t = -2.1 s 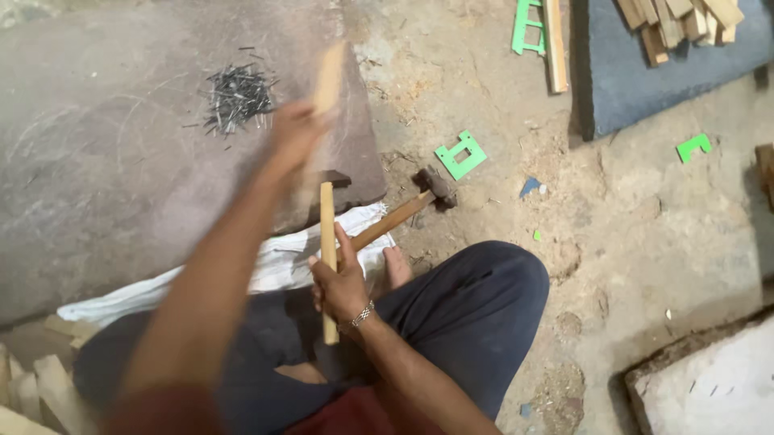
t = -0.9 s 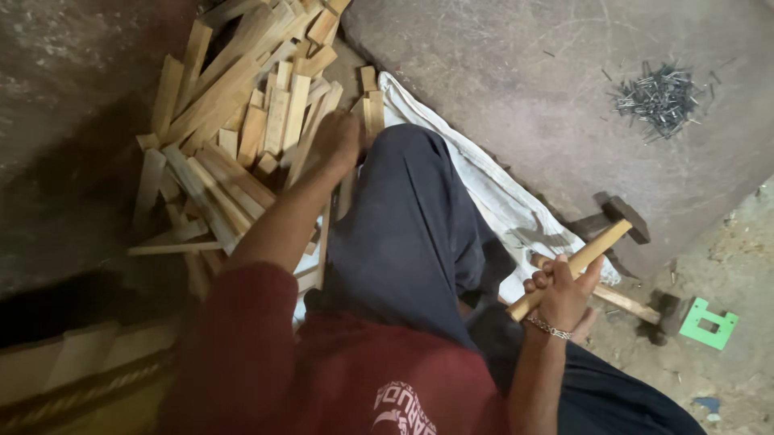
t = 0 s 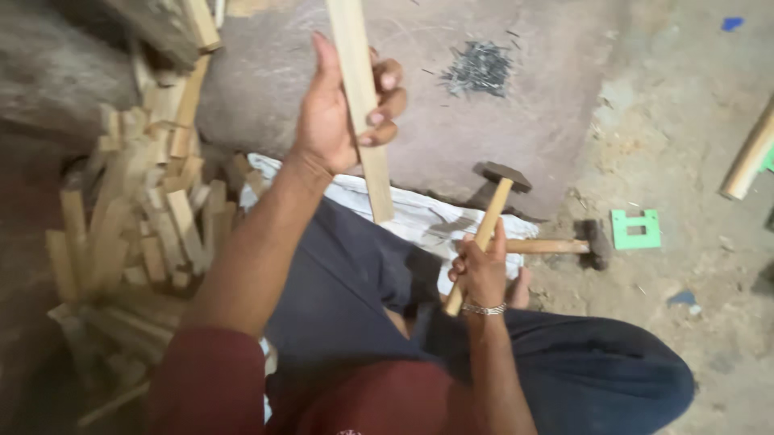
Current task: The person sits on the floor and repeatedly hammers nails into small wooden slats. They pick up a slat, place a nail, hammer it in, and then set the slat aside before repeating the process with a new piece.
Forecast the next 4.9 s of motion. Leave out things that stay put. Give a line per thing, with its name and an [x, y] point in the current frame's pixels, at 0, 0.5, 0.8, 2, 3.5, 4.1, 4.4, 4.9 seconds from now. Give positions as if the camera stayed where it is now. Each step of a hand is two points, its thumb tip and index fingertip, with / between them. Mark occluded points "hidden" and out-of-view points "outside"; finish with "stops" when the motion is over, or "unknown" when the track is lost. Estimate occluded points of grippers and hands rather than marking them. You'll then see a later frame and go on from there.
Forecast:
hammer with pale wooden handle: [487, 227] [500, 226] [502, 226] [497, 235] [507, 179] [496, 205] [502, 231] [502, 231]
small wooden slat: [360, 97] [413, 130] [416, 139] [416, 139] [414, 131] [416, 134] [415, 136] [405, 149]
small metal nail: hidden hidden hidden [462, 154] [470, 135] hidden hidden hidden
left hand: [311, 43]/[367, 74] [456, 150]/[457, 129] [450, 108]/[443, 99] [464, 158]/[470, 154] [473, 139]/[474, 87] [464, 139]/[473, 98] [470, 147]/[476, 128] [375, 118]/[351, 105]
right hand: [466, 244]/[498, 218] [484, 235]/[516, 220] [480, 234]/[518, 220] [468, 245]/[513, 225] [484, 221]/[522, 195] [469, 246]/[485, 234] [476, 252]/[479, 257] [478, 250]/[480, 247]

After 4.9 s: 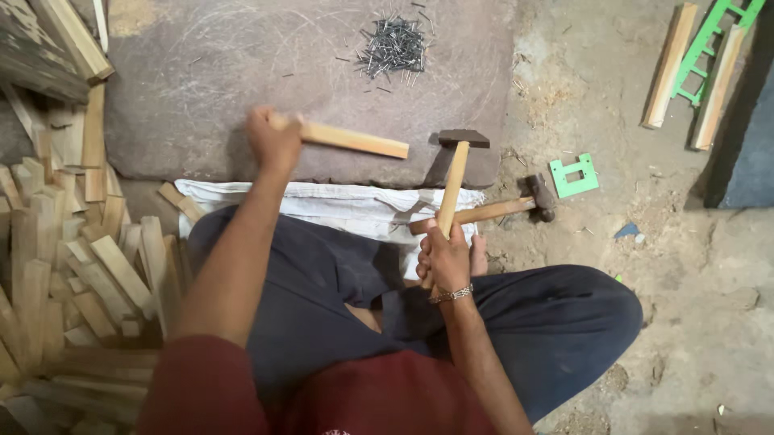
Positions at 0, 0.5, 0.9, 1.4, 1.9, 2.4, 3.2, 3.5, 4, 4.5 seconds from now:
hammer with pale wooden handle: [450, 197] [449, 193] [446, 192] [444, 195] [447, 196] [447, 186] [520, 111] [451, 168] [453, 196] [458, 202]
small wooden slat: [339, 137] [353, 121] [351, 116] [351, 116] [352, 116] [351, 115] [347, 108] [349, 114] [357, 118] [729, 51]
small metal nail: hidden hidden hidden [391, 93] [414, 107] [415, 113] hidden hidden hidden hidden
left hand: [299, 111]/[271, 103] [368, 136]/[364, 118] [382, 86]/[382, 84] [395, 97]/[398, 82] [416, 106]/[416, 100] [417, 113]/[420, 103] [396, 107]/[388, 62] [396, 107]/[393, 65] [354, 132]/[357, 117] [634, 66]/[617, 32]
right hand: [431, 221]/[433, 218] [431, 220]/[431, 211] [423, 222]/[428, 227] [425, 221]/[427, 226] [428, 222]/[430, 218] [429, 219]/[434, 221] [463, 189]/[496, 164] [437, 209]/[456, 190] [429, 225]/[432, 222] [439, 217]/[440, 214]

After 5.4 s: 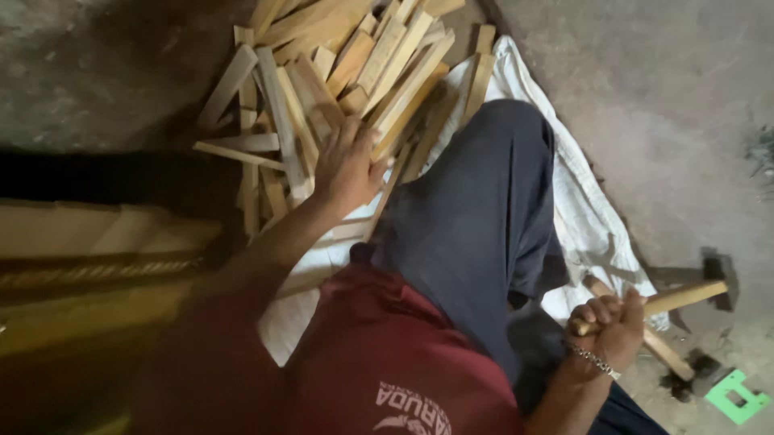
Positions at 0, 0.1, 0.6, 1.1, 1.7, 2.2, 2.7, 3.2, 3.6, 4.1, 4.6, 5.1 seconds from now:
hammer with pale wooden handle: [663, 302] [658, 298] [679, 302] [701, 317] [709, 317] [707, 302] [688, 296] [688, 300] [691, 299] [699, 292] [732, 264] [716, 265]
small wooden slat: [409, 82] [406, 85] [507, 38] [730, 184] [765, 183] [765, 183] [765, 183] [765, 183] [765, 186] outside [758, 152] [747, 152]
small metal nail: hidden hidden hidden hidden hidden [753, 132] [733, 162] [734, 202] [740, 205] [750, 207] [736, 196] hidden
left hand: [385, 163]/[375, 134] [389, 138]/[372, 113] [445, 94]/[443, 81] [653, 155]/[688, 151] [749, 137]/[742, 128] [750, 127]/[745, 128] [728, 152]/[717, 148] [737, 200]/[738, 196] [736, 196]/[748, 197] [744, 208]/[764, 204] [728, 203]/outside [730, 202]/outside
right hand: [640, 293]/[624, 303] [633, 292]/[618, 305] [649, 304]/[638, 290] [670, 314]/[661, 304] [673, 311]/[669, 300] [646, 297]/[677, 305] [636, 294]/[635, 301] [643, 299]/[649, 293] [647, 300]/[652, 294] [650, 296]/[682, 298] [663, 287]/[727, 281] [652, 289]/[708, 284]

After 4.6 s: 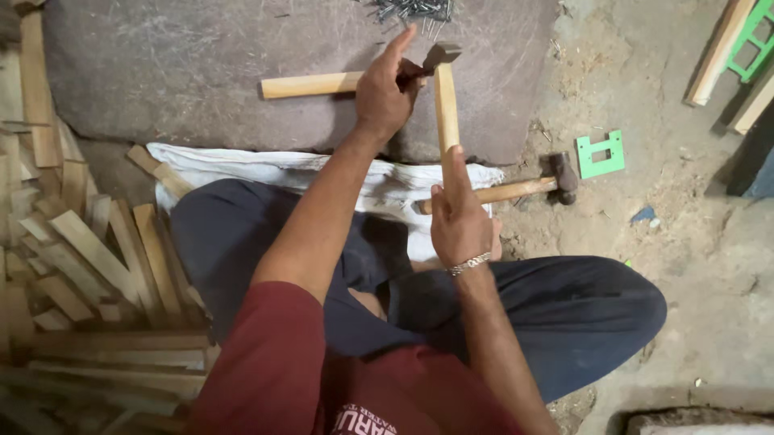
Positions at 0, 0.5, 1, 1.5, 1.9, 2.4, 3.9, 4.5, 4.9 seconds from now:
hammer with pale wooden handle: [450, 135] [447, 142] [444, 141] [476, 179] [475, 183] [484, 175] [459, 175] [461, 170] [467, 144]
small wooden slat: [342, 83] [339, 88] [339, 87] [369, 103] [352, 107] [377, 102] [362, 107] [364, 99] [335, 96]
left hand: [419, 82]/[411, 31] [421, 80]/[403, 24] [406, 81]/[396, 25] [427, 82]/[422, 55] [302, 64]/[263, 45] [376, 109]/[376, 86] [417, 85]/[417, 78] [421, 89]/[422, 80] [415, 90]/[403, 48]
right hand: [434, 192]/[459, 151] [432, 199]/[457, 159] [427, 197]/[450, 160] [449, 212]/[485, 180] [449, 217]/[483, 185] [457, 213]/[489, 183] [436, 218]/[466, 182] [440, 210]/[469, 174] [445, 207]/[476, 171]

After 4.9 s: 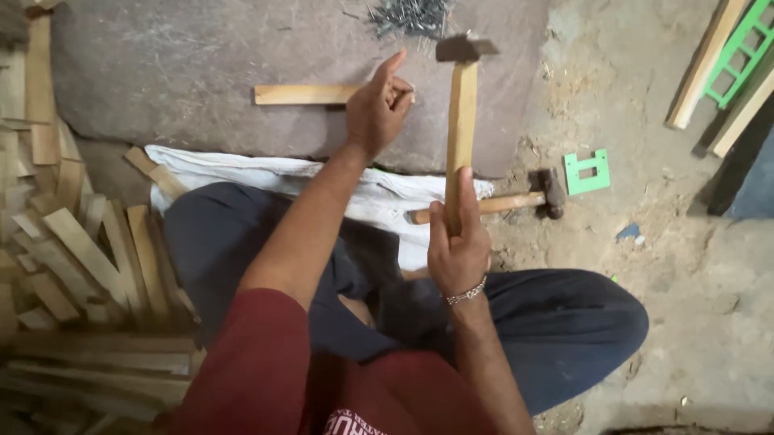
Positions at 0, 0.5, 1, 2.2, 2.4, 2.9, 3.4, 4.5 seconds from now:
hammer with pale wooden handle: [460, 147] [501, 161] [452, 200] [466, 166] [453, 174] [447, 181] [460, 190] [459, 186]
small wooden slat: [333, 94] [334, 96] [338, 118] hidden hidden hidden hidden [741, 59]
small wooden slat: hidden hidden hidden hidden [194, 322] [184, 311] [98, 150] [345, 88]
left hand: [412, 94]/[401, 53] [400, 97]/[392, 47] [391, 106]/[393, 70] [89, 188]/[70, 188] [171, 310]/[159, 306] [161, 290]/[156, 293] outside [384, 91]/[379, 79]
right hand: [436, 208]/[467, 174] [453, 217]/[494, 192] [424, 238]/[458, 209] [461, 205]/[439, 210] [445, 204]/[457, 185] [435, 205]/[446, 186] [445, 217]/[467, 192] [483, 228]/[470, 193]

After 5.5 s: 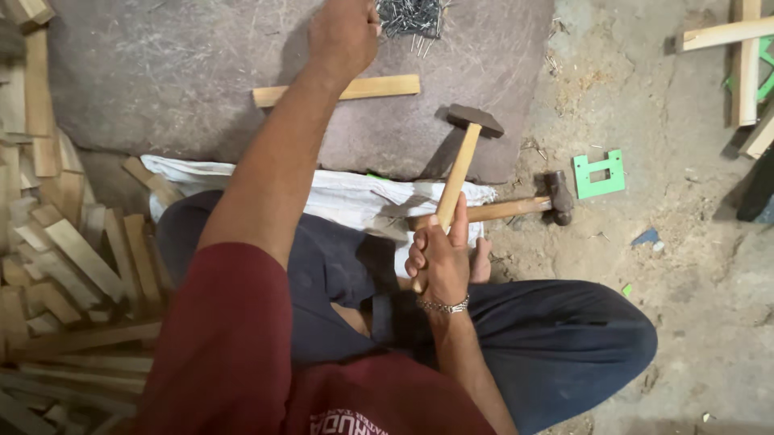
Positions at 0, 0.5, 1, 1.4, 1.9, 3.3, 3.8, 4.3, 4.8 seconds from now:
hammer with pale wooden handle: [452, 191] [450, 175] [436, 185] [440, 185] [442, 181] [455, 176] [458, 204] [462, 203] [465, 190]
small wooden slat: [336, 89] [336, 89] [336, 89] [316, 104] [320, 99] [310, 98] [382, 76] [351, 121] [359, 103]
small metal nail: hidden [365, 46] [372, 108] [392, 86] [397, 88] hidden hidden hidden hidden
left hand: [372, 24]/[372, 21] [364, 49]/[363, 45] [377, 109]/[381, 96] [391, 84]/[396, 77] [392, 88]/[402, 78] [385, 93]/[383, 63] [350, 38]/outside [343, 141]/[332, 108] [335, 27]/[335, 23]
right hand: [437, 222]/[464, 195] [424, 214]/[457, 184] [415, 229]/[449, 191] [418, 226]/[452, 189] [419, 225]/[454, 189] [429, 239]/[471, 202] [432, 234]/[469, 203] stops

